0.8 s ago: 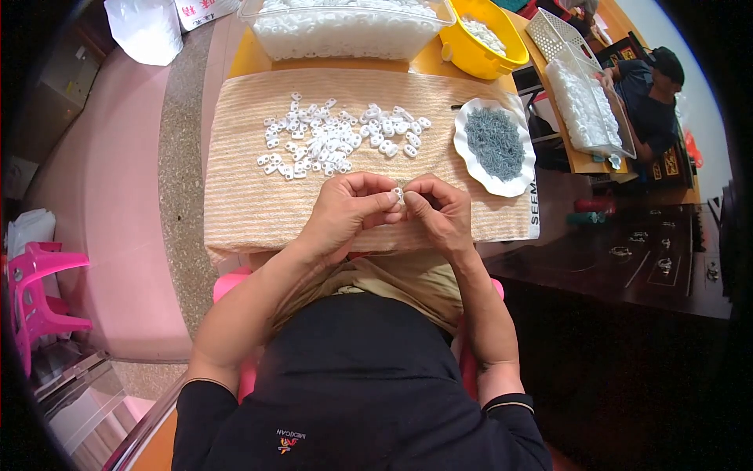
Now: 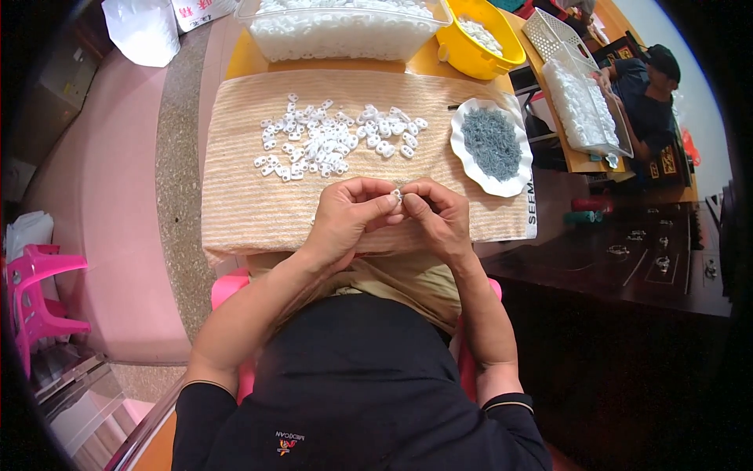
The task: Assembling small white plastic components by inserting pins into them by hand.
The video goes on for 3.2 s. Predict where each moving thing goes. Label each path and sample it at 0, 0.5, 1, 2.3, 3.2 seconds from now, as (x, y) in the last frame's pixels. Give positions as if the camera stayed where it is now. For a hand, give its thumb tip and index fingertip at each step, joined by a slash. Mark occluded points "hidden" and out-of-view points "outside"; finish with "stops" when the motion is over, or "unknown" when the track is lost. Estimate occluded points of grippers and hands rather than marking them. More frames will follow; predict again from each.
right hand: (406, 197)/(401, 195) (407, 197)/(403, 197) (404, 197)/(400, 201) (410, 156)/(412, 150) (411, 165)/(407, 155)

